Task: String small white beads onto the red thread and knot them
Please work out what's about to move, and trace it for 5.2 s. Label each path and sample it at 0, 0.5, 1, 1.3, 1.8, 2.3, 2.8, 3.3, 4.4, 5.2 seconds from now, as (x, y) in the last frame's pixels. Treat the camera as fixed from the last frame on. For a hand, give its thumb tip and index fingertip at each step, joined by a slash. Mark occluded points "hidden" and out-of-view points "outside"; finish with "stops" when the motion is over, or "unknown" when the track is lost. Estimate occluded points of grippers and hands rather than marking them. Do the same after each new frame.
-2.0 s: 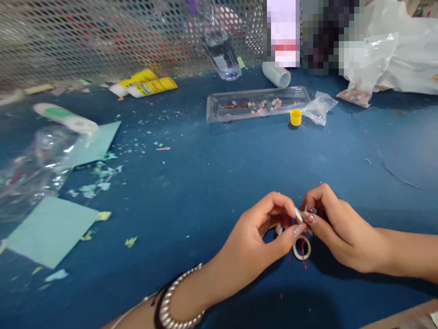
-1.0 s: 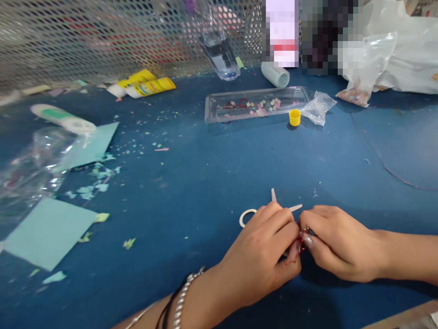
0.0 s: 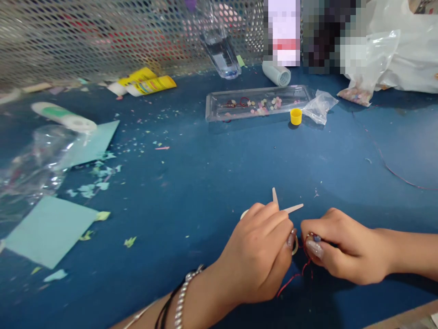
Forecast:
left hand: (285, 236)/(284, 257) (275, 228)/(275, 260) (264, 231)/(259, 268) (288, 250)/(291, 258) (291, 237)/(286, 271) (297, 233)/(281, 268) (300, 230)/(281, 263) (274, 219)/(259, 255) (303, 266)/(287, 288) (310, 255)/(296, 249)
right hand: (314, 254)/(326, 258) (315, 257)/(328, 259) (316, 249)/(332, 255) (316, 246)/(329, 251) (313, 253)/(315, 264) (314, 239)/(314, 253) (315, 240)/(314, 251) (306, 243)/(301, 255) (311, 241)/(322, 257) (310, 242)/(318, 254)

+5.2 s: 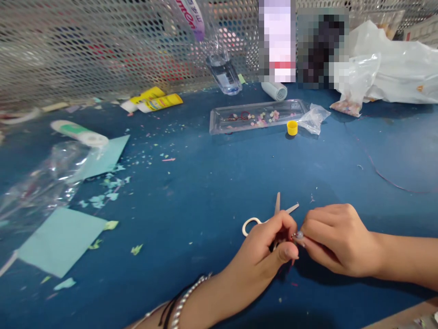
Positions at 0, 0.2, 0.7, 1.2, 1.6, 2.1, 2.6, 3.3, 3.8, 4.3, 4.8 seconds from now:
red thread with beads: (296, 237) (296, 237) (299, 225) (298, 227) (298, 228) stops
small white-handled scissors: (276, 218) (276, 219) (276, 219) (276, 219) (276, 219) (276, 219) (276, 219) (273, 225) (272, 223) (265, 222) (267, 224)
left hand: (300, 249)/(291, 248) (305, 260)/(290, 247) (294, 228)/(291, 232) (301, 230)/(291, 240) (295, 229)/(292, 244) (294, 230)/(293, 244) (295, 230)/(291, 245) (297, 232)/(294, 251) (296, 233)/(288, 261) (292, 231)/(293, 254) (297, 227)/(297, 239)
right hand: (303, 241)/(310, 253) (302, 239)/(308, 252) (304, 221)/(315, 238) (302, 229)/(313, 243) (305, 232)/(312, 246) (305, 231)/(314, 247) (304, 232)/(314, 247) (305, 236)/(319, 251) (306, 238)/(323, 251) (301, 233)/(316, 249) (299, 221)/(317, 244)

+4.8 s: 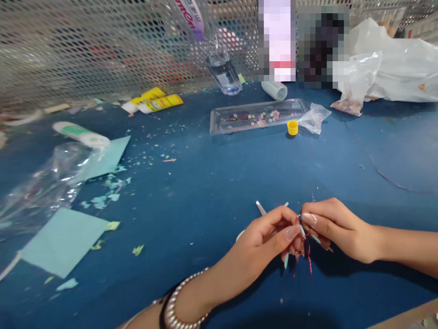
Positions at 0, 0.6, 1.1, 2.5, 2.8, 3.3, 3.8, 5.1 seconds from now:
red thread with beads: (302, 228) (299, 232) (299, 246) (297, 240) (298, 241) (299, 241) (305, 230) (302, 239)
left hand: (300, 226)/(300, 237) (295, 232)/(299, 243) (293, 238)/(293, 251) (292, 239)/(299, 252) (297, 236)/(301, 242) (297, 239)/(302, 247) (300, 234)/(296, 248) (304, 245)/(289, 251)
right hand: (302, 219)/(319, 242) (299, 229)/(316, 249) (301, 243)/(312, 262) (302, 243)/(319, 259) (302, 245)/(326, 256) (303, 247)/(328, 255) (306, 223)/(327, 247) (299, 229)/(304, 242)

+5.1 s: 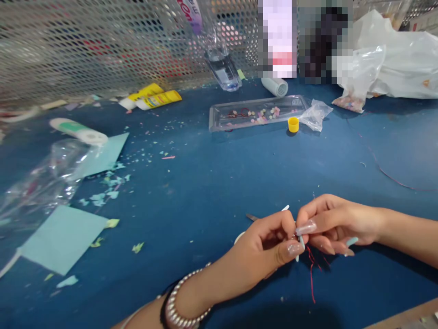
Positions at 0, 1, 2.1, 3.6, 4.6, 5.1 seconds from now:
red thread with beads: (302, 240) (303, 234) (298, 233) (300, 234) (294, 217) (292, 220)
left hand: (304, 247)/(289, 252) (286, 228)/(262, 288) (288, 213)/(281, 259) (305, 243)/(293, 240) (288, 213)/(290, 225) (293, 208)/(295, 233)
right hand: (299, 230)/(305, 244) (302, 225)/(331, 236) (296, 220)/(317, 243) (301, 225)/(309, 250) (297, 210)/(304, 233) (295, 211)/(304, 234)

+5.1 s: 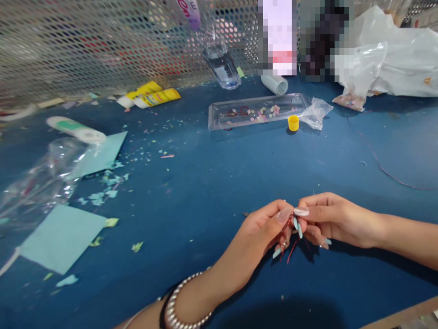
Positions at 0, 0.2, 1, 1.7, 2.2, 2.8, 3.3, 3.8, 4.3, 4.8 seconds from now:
red thread with beads: (293, 219) (293, 224) (293, 214) (302, 228) (300, 233) (296, 235) (297, 235) (299, 243) (295, 230) (298, 230)
left hand: (293, 207)/(295, 232) (296, 213)/(290, 232) (292, 205)/(288, 224) (297, 221)/(283, 232) (298, 238)/(287, 257) (296, 239)/(289, 263) (300, 235)/(297, 263) (298, 239)/(300, 264) (293, 227)/(291, 257) (302, 236)/(297, 265)
right hand: (295, 210)/(304, 233) (296, 214)/(303, 236) (296, 200)/(301, 208) (304, 231)/(310, 237) (302, 235)/(311, 242) (303, 238)/(313, 244) (304, 240)/(314, 245) (306, 249)/(319, 256) (296, 229)/(311, 240) (299, 225)/(310, 241)

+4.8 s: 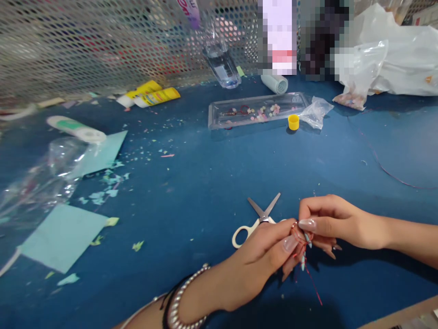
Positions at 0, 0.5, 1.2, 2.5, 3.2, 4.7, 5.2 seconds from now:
red thread with beads: (298, 229) (298, 230) (297, 236) (297, 230) (305, 241) (300, 245) (300, 236)
left hand: (302, 235)/(297, 264) (302, 229)/(297, 259) (295, 237)/(293, 258) (290, 232)/(287, 252) (287, 241)/(284, 262) (286, 265)/(275, 296) (291, 252)/(278, 283)
right hand: (299, 224)/(311, 240) (296, 224)/(310, 242) (293, 234)/(310, 242) (297, 236)/(312, 252) (307, 248)/(331, 252) (296, 247)/(307, 259) (293, 248)/(301, 238)

